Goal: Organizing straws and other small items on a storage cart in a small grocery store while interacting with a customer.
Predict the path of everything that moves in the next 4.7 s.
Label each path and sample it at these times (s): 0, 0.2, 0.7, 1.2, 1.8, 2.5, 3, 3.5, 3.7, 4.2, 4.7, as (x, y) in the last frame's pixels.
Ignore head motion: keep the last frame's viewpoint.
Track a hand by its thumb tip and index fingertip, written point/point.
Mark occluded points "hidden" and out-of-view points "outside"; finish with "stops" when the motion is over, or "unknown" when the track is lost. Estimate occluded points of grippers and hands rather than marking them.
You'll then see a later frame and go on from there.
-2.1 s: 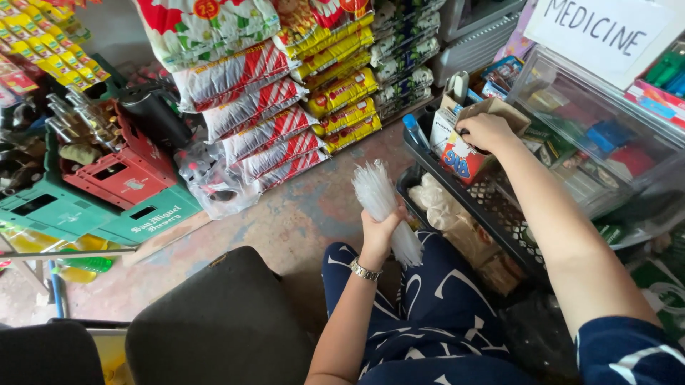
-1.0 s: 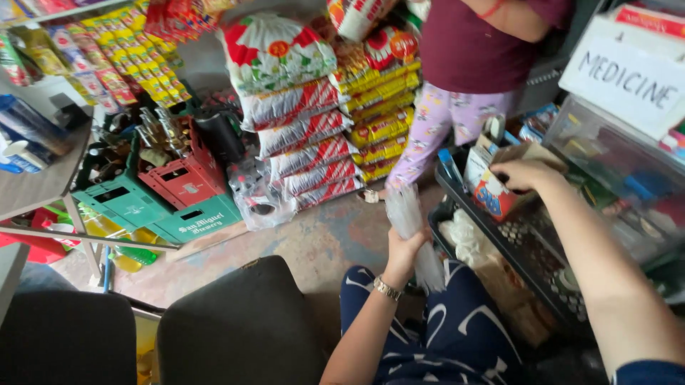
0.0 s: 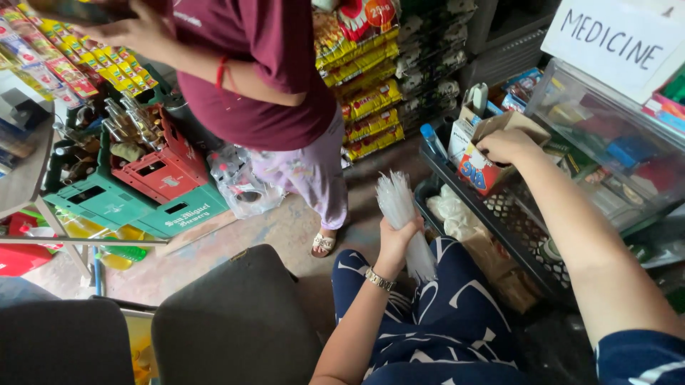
large bundle of clear straws: (406, 225) (403, 220) (411, 214) (425, 196) (445, 164) (412, 212) (392, 225) (387, 223) (387, 222) (400, 222) (394, 227)
blue-handled scissors: hidden hidden (503, 148) (503, 148) (503, 148) (503, 148) (503, 148) (512, 149) (514, 144) (513, 138) (511, 130)
left hand: (425, 215)/(420, 213) (422, 213)/(415, 209) (428, 211)/(425, 203) (441, 195)/(436, 189) (467, 176)/(461, 167) (430, 213)/(397, 168) (410, 224)/(394, 192) (403, 221)/(396, 201) (403, 222)/(400, 212) (417, 225)/(413, 223) (413, 227)/(406, 219)
right hand: (488, 153)/(476, 154) (485, 149)/(477, 151) (496, 128)/(488, 128) (500, 120)/(496, 120) (472, 138)/(459, 139) (478, 150)/(488, 155) (478, 155)/(478, 151) (499, 157)/(488, 152) (513, 130)/(500, 134) (506, 142)/(504, 137) (484, 159)/(474, 146)

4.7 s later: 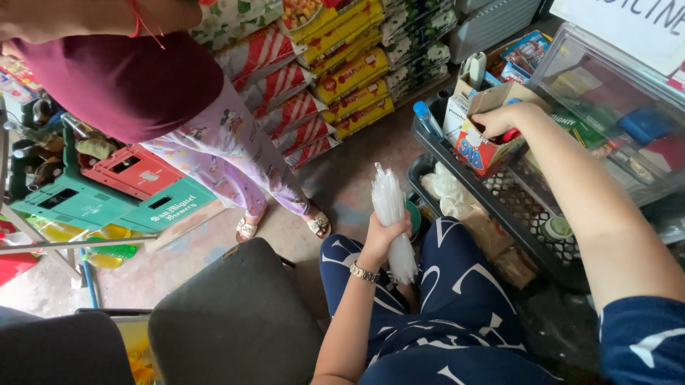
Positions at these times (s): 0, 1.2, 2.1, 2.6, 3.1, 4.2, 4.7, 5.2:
large bundle of clear straws: (393, 222) (390, 226) (393, 225) (389, 226) (385, 225) (406, 246) (382, 220) (385, 214)
left hand: (413, 221)/(405, 213) (412, 225)/(404, 216) (412, 225)/(408, 218) (407, 227)/(403, 222) (403, 221)/(397, 220) (427, 251)/(420, 242) (404, 230)/(401, 234) (408, 225)/(402, 225)
right hand: (483, 137)/(472, 122) (486, 131)/(477, 126) (494, 129)/(477, 127) (494, 123)/(497, 124) (466, 137)/(467, 136) (415, 236)/(402, 232) (410, 212)/(404, 206) (400, 209)/(400, 204)

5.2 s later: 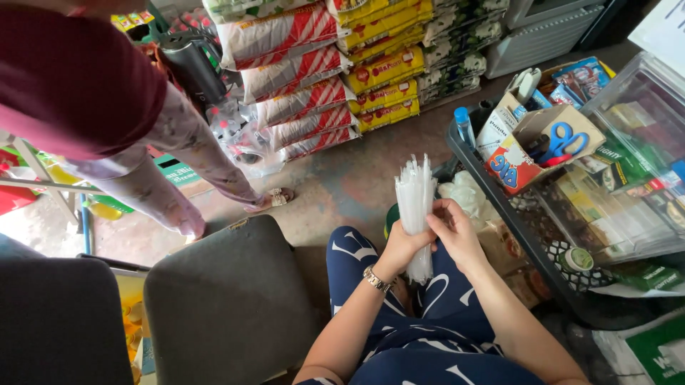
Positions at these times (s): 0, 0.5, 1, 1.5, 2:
large bundle of clear straws: (416, 217) (422, 221) (399, 215) (415, 215) (395, 210)
small bunch of clear straws: hidden hidden (489, 219) (448, 208) (482, 206)
left hand: (439, 233)/(432, 231) (445, 236)/(435, 230) (426, 224)/(415, 220) (445, 232)/(427, 218) (424, 220)/(415, 218)
right hand: (431, 215)/(431, 210) (438, 213)/(437, 205) (501, 184)/(503, 181) (431, 212)/(434, 207) (467, 196)/(466, 191)

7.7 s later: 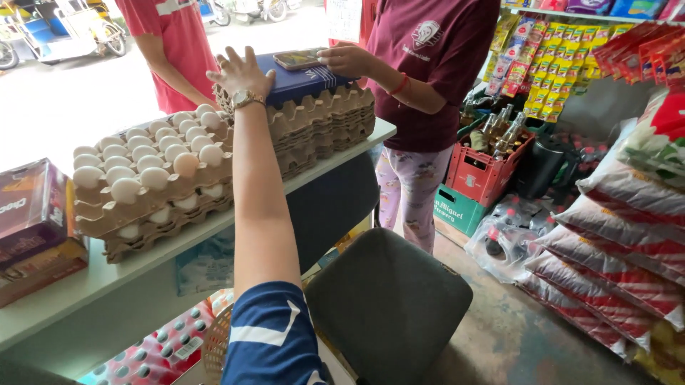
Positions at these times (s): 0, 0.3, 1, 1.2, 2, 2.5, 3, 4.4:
small gold coin: hidden hidden (553, 244) outside hidden hidden hidden hidden
left hand: (273, 72)/(249, 50) (259, 72)/(253, 74) (540, 249)/(539, 238) outside outside outside outside outside

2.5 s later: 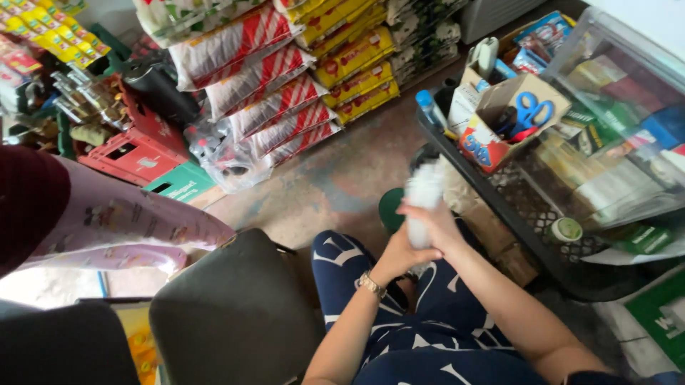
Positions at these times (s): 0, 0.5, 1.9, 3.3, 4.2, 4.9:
large bundle of clear straws: (423, 203) (369, 206) (347, 172) (344, 191) (336, 202) (325, 200)
small bunch of clear straws: hidden hidden (368, 141) (387, 147) (460, 101) (379, 163)
left hand: (443, 254)/(426, 218) (402, 235)/(395, 230) (384, 206)/(368, 191) (381, 214)/(369, 212) (371, 223)/(368, 219) (375, 215)/(360, 210)
right hand: (397, 207)/(410, 196) (385, 201)/(384, 191) (356, 161)/(356, 153) (367, 144)/(363, 147) (459, 72)/(451, 84) (354, 167)/(354, 171)

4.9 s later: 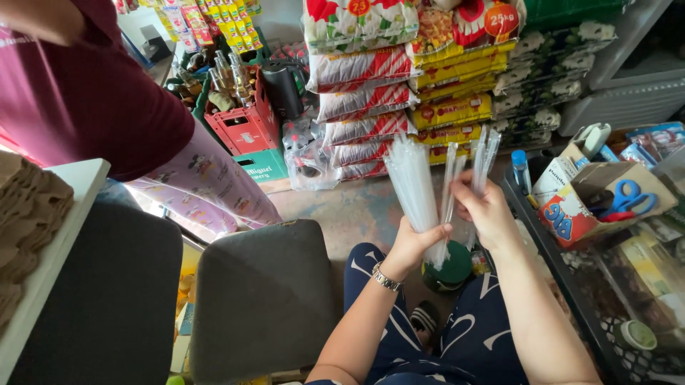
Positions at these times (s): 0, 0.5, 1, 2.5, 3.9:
large bundle of clear straws: (417, 199) (419, 200) (402, 203) (409, 201) (416, 206)
small bunch of clear straws: (477, 184) (493, 168) (549, 156) (463, 185) (523, 169)
left hand: (459, 226)/(444, 219) (460, 228)/(445, 225) (433, 225)/(434, 217) (441, 226)/(436, 219) (449, 235)/(440, 230)
right hand: (454, 180)/(452, 184) (469, 175)/(465, 167) (533, 143)/(520, 149) (434, 195)/(438, 194) (506, 171)/(486, 176)

